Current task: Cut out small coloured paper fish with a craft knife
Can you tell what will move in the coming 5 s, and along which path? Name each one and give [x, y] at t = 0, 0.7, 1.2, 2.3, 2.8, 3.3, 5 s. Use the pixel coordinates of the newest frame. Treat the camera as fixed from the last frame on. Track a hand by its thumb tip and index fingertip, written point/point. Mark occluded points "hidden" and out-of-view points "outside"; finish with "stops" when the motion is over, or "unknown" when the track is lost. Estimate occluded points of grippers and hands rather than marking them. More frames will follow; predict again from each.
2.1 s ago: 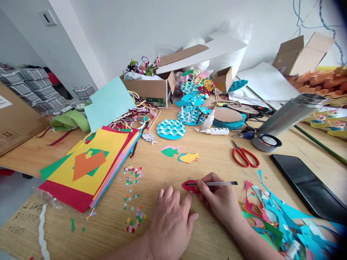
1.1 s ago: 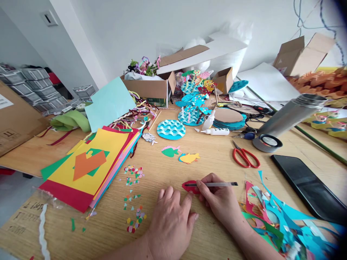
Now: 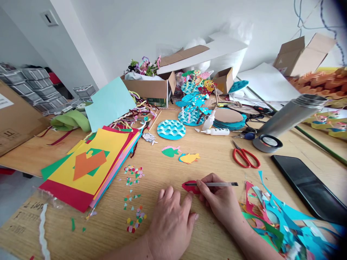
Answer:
slim pen-like tool with black tip: [212, 184] [212, 184] [225, 187] [223, 189] [213, 189] [228, 196] [220, 190]
red paper fish: [191, 187] [191, 187] [191, 187] [191, 187] [192, 188] [195, 191] [168, 160]
left hand: [195, 212]/[193, 197] [195, 212]/[193, 197] [196, 213]/[194, 197] [194, 210]/[192, 204] [185, 192]/[186, 191] [200, 211]/[203, 195] [178, 181]/[172, 165]
right hand: [196, 179]/[200, 188] [196, 178]/[200, 188] [207, 178]/[210, 188] [210, 183]/[206, 178] [207, 187]/[198, 182] [217, 188]/[211, 185] [210, 188]/[205, 186]

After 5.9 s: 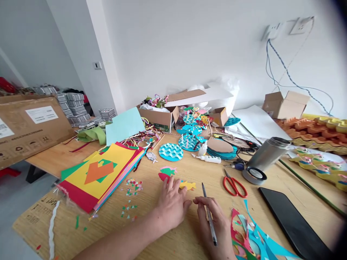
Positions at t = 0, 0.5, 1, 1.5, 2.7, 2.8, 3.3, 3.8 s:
slim pen-like tool with black tip: [209, 212] [203, 197] [202, 195] [203, 195] [204, 210] [205, 210] [213, 205] [205, 205]
yellow paper fish: [188, 186] [187, 188] [187, 189] [187, 191] [185, 205] [185, 204] [183, 202] [180, 200]
left hand: [191, 200]/[187, 189] [188, 211]/[187, 194] [186, 210]/[185, 197] [186, 211]/[185, 197] [179, 222]/[185, 209] [183, 227]/[186, 210] [187, 232]/[186, 209] [183, 228]/[185, 210]
right hand: [201, 205]/[195, 204] [199, 198]/[194, 186] [197, 194]/[193, 186] [200, 196]/[195, 187] [198, 202]/[191, 198] [198, 202]/[191, 196] [200, 201]/[195, 195] [190, 198]/[191, 204]

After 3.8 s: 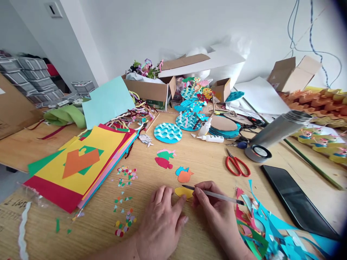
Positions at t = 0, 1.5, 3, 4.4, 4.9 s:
slim pen-like tool with black tip: [213, 194] [204, 188] stops
left hand: [185, 216]/[187, 196] [184, 213]/[186, 199] [186, 215]/[186, 199] [185, 214]/[185, 202] [185, 214]/[185, 203]
right hand: [194, 188]/[194, 192] [188, 181]/[191, 191] stops

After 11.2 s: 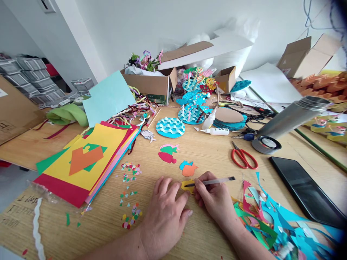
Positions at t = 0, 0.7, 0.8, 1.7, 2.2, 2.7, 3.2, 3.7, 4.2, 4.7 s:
slim pen-like tool with black tip: [210, 182] [210, 182] [210, 182] [209, 182] [208, 183] [208, 183] [224, 184] [215, 181] [220, 183] [211, 181]
right hand: [194, 177]/[198, 187] [193, 178]/[198, 187] [193, 178]/[198, 187] [192, 179]/[197, 187] [192, 180]/[197, 188] [191, 180]/[196, 188] [205, 174]/[207, 184] [196, 176]/[198, 182] [200, 175]/[202, 182] [193, 176]/[198, 184]

